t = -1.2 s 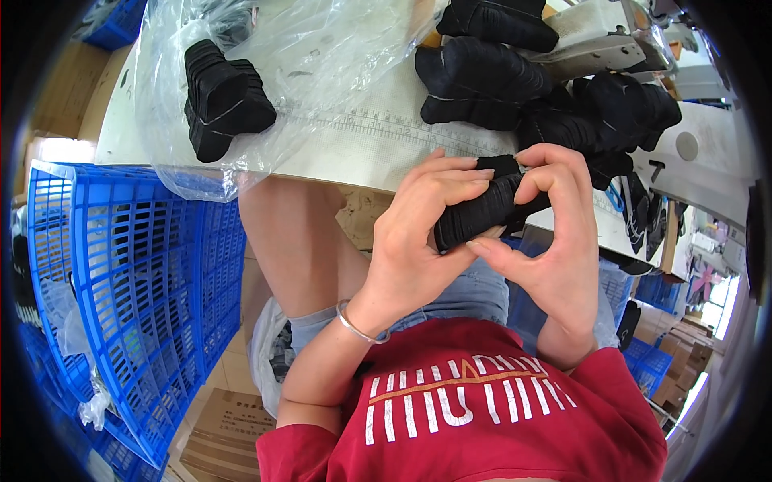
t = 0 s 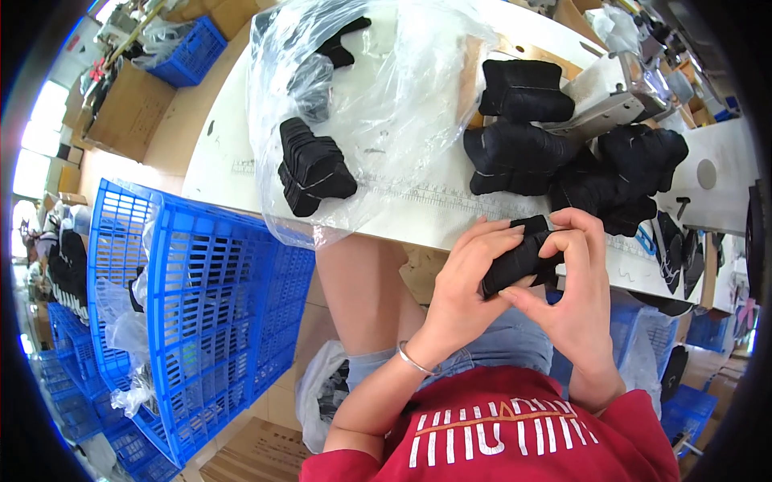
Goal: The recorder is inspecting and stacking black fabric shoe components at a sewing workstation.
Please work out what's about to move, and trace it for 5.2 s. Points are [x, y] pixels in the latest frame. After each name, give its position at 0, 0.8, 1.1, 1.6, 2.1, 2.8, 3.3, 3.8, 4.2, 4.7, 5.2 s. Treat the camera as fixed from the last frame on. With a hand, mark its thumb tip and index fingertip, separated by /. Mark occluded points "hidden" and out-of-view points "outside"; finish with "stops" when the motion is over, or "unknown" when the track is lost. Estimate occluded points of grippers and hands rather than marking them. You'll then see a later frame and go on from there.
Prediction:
black fabric bundle: [519, 257] [364, 32] [403, 57] stops
black fabric bundle: [642, 157] [642, 157] [618, 133] [364, 71] [347, 59] stops
black fabric bundle: [525, 90] [525, 90] [525, 90] [525, 90] [525, 90] [507, 51] outside [350, 12] stops
black fabric bundle: [519, 159] [519, 159] [519, 159] [519, 159] [519, 159] [493, 160] [316, 45] [252, 54] [252, 54] [252, 54] hidden
black fabric bundle: [584, 187] [584, 187] [584, 187] [584, 187] [584, 187] [584, 187] [584, 187] [584, 187] [552, 180] [539, 183] [245, 46]
black fabric bundle: [627, 213] [627, 213] [627, 213] [627, 213] [627, 213] [627, 213] [627, 213] [627, 213] [627, 200] [591, 217] [284, 14]
black fabric bundle: hidden hidden hidden [639, 155] [639, 155] [639, 155] [639, 155] [639, 155] [617, 136] [658, 218] [633, 176]
clear plastic bag: [362, 102] [362, 102] [362, 102] [348, 42] [356, 51] [340, 58] stops
left hand: [524, 280]/[519, 238] [386, 58]/[328, 29] [487, 160]/[484, 102] [245, 58]/[249, 58] [311, 101]/[271, 69] [509, 182]/[472, 110] [338, 45]/[301, 33] [534, 206]/[552, 159] [612, 218]/[604, 168] [545, 203]/[548, 172] [305, 61]/[307, 28]
right hand: [511, 290]/[550, 251] [612, 275]/[650, 233] [596, 154]/[660, 115] [362, 155]/[377, 43] [456, 162]/[472, 83] [506, 82]/[526, 18] [370, 9]/outside [635, 176]/[653, 152] [611, 139]/[622, 117] [638, 220]/[671, 213] [573, 198]/[596, 163]

